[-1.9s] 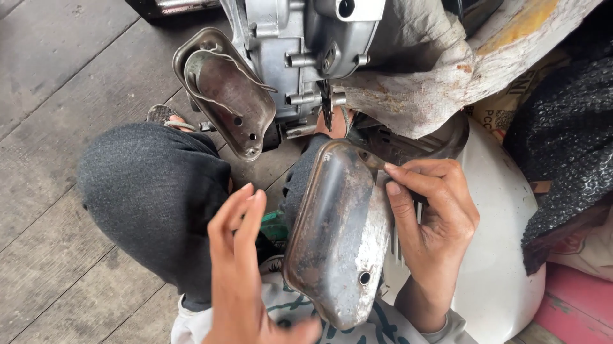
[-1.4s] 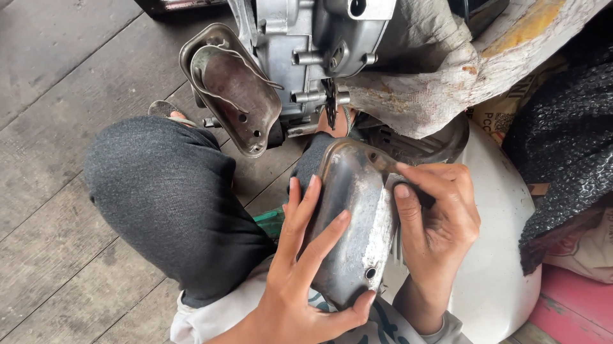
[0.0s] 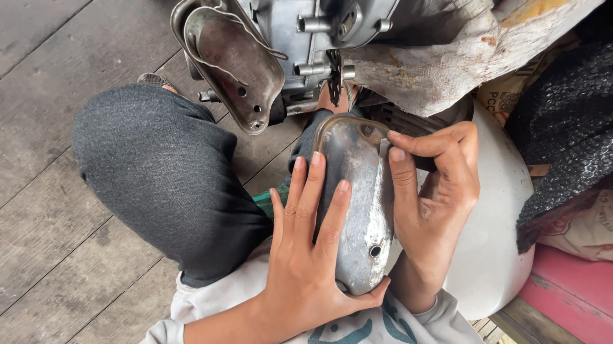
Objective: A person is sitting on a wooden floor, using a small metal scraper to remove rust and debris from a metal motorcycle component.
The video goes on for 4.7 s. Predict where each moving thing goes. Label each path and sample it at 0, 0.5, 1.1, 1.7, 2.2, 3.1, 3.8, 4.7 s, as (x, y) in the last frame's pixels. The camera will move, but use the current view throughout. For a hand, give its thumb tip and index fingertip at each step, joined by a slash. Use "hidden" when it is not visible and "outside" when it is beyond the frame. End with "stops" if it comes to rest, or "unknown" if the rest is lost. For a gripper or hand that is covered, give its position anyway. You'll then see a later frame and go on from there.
right hand: (391, 147)/(394, 143) (395, 153)/(408, 147) (397, 160)/(408, 140) (397, 155)/(414, 154) (397, 151)/(414, 156) (392, 151)/(404, 161) (399, 164)/(406, 177) (394, 156)/(408, 164)

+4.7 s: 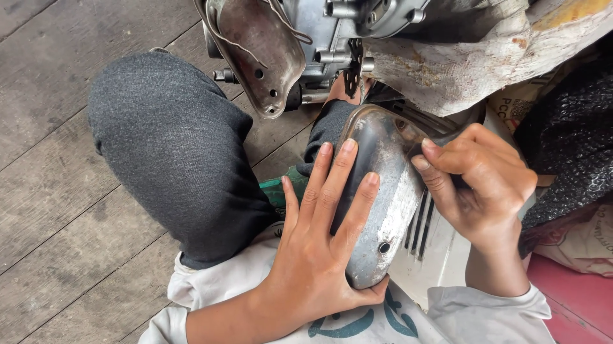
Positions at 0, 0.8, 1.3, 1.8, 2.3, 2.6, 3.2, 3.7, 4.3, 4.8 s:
small flat metal scraper blade: (424, 157) (425, 161) (421, 165) (424, 157) (421, 169) (416, 171) (422, 160) (427, 177) (424, 162) (424, 176)
right hand: (413, 154)/(428, 163) (424, 169)/(433, 151) (424, 169)/(427, 165) (428, 161)/(432, 161) (420, 174)/(426, 171) (419, 177)/(424, 175) (428, 167)/(436, 172) (424, 180)/(431, 183) (428, 171)/(433, 177) (425, 182)/(430, 187)

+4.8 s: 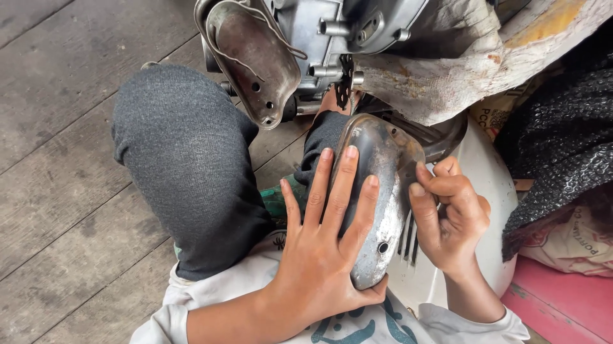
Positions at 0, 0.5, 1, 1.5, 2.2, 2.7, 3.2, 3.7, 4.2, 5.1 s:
small flat metal scraper blade: (415, 179) (411, 169) (411, 173) (408, 173) (408, 183) (415, 176) (415, 168) (413, 162) (411, 162) (411, 154)
right hand: (417, 184)/(421, 188) (409, 183)/(413, 183) (411, 181)/(414, 179) (408, 181)/(412, 176) (411, 188)/(417, 191) (414, 183)/(416, 185) (414, 178)/(417, 177) (416, 172)/(420, 174) (414, 167)/(418, 168) (413, 163)/(418, 160)

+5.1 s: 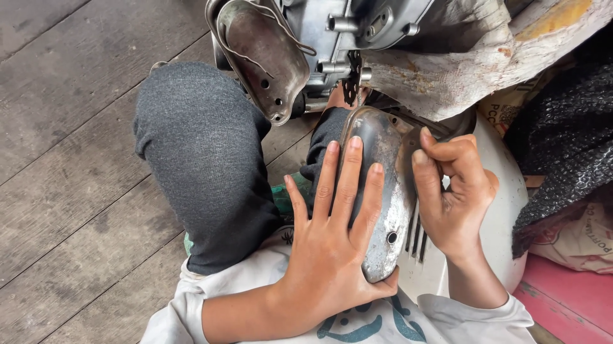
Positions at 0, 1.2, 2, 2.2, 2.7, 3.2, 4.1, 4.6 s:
small flat metal scraper blade: (417, 147) (416, 156) (415, 163) (415, 155) (416, 155) (414, 182) (418, 164) (418, 179)
right hand: (419, 156)/(424, 153) (417, 165)/(421, 166) (418, 167)/(422, 162) (416, 164)/(420, 161) (419, 163)/(422, 162) (415, 184)/(420, 185) (423, 176)/(425, 177) (422, 182)/(429, 185)

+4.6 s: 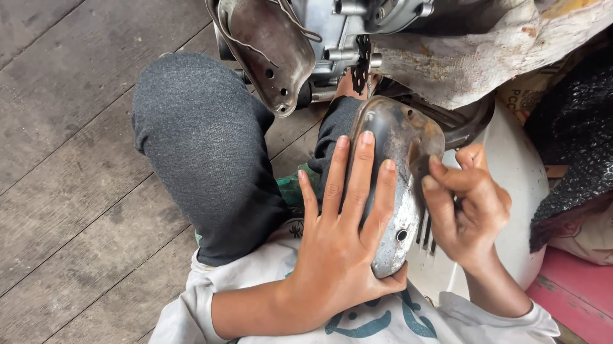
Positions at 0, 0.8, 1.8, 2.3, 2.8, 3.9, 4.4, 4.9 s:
small flat metal scraper blade: (427, 173) (424, 177) (423, 167) (420, 176) (417, 185) (424, 170) (418, 170) (414, 175)
right hand: (432, 176)/(440, 179) (428, 181)/(433, 186) (426, 172)/(431, 181) (426, 183)/(431, 188) (421, 190)/(426, 195) (428, 179)/(431, 185) (426, 178)/(428, 181) (419, 178)/(422, 182)

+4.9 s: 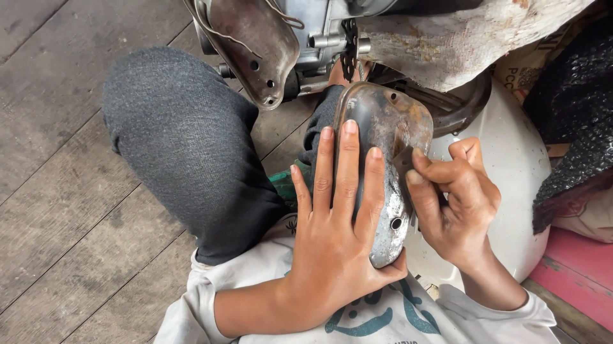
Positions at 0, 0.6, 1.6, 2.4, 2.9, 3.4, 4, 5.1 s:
rusty domed metal muffler cover: (384, 173) (384, 170) (391, 180) (380, 190) (382, 194) (383, 190) (388, 180) (392, 174)
small flat metal scraper blade: (409, 165) (403, 175) (456, 180) (446, 174) (447, 177) (452, 200) (413, 167) (419, 162)
left hand: (405, 248)/(378, 148) (403, 247)/(379, 147) (371, 245)/(348, 176) (384, 271)/(327, 171) (385, 280)/(339, 176) (400, 300)/(356, 200) (412, 260)/(380, 166) (413, 252)/(384, 158)
right hand: (415, 167)/(418, 173) (411, 177)/(415, 178) (464, 165)/(466, 155) (453, 161)/(451, 148) (452, 161)/(450, 149) (433, 163)/(439, 148) (417, 173)/(423, 179) (421, 167)/(428, 169)

